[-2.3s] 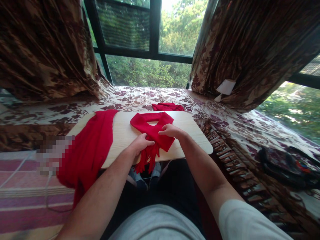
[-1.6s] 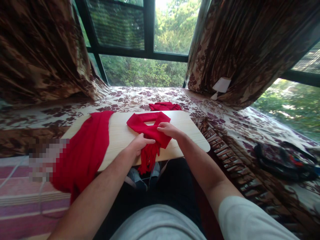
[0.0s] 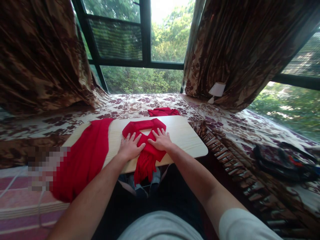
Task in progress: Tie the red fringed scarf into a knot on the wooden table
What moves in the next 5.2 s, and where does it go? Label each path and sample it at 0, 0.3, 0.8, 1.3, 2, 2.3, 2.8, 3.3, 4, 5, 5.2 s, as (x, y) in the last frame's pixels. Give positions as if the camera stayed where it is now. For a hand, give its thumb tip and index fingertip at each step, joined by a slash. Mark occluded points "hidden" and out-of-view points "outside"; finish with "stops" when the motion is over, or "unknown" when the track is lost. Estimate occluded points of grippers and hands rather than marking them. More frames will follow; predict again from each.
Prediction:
left hand: (144, 144)/(141, 134) (142, 145)/(137, 136) (133, 139)/(124, 131) (134, 140)/(128, 135) (133, 140)/(127, 134) (136, 141)/(134, 132) (141, 145)/(141, 139) (153, 158)/(141, 153) (150, 159)/(145, 154) (139, 147)/(138, 148) (140, 147)/(139, 149)

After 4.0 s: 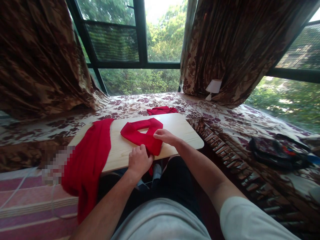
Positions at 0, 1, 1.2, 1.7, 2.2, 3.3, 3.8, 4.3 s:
left hand: (150, 154)/(145, 150) (139, 143)/(138, 144) (140, 143)/(139, 145) (150, 153)/(147, 156) (140, 138)/(141, 133) (145, 139)/(142, 132) stops
right hand: (152, 136)/(156, 138) (149, 125)/(153, 128) (150, 126)/(155, 129) (154, 132)/(158, 133) (158, 133)/(163, 136) (156, 125)/(161, 123) (156, 120)/(156, 119) (163, 122)/(164, 122)

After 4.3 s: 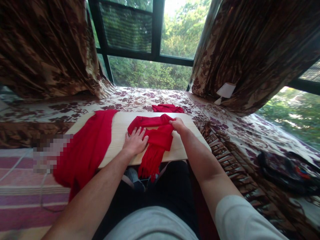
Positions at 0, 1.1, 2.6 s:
left hand: (147, 136)/(145, 128) (136, 123)/(128, 117) (134, 126)/(125, 119)

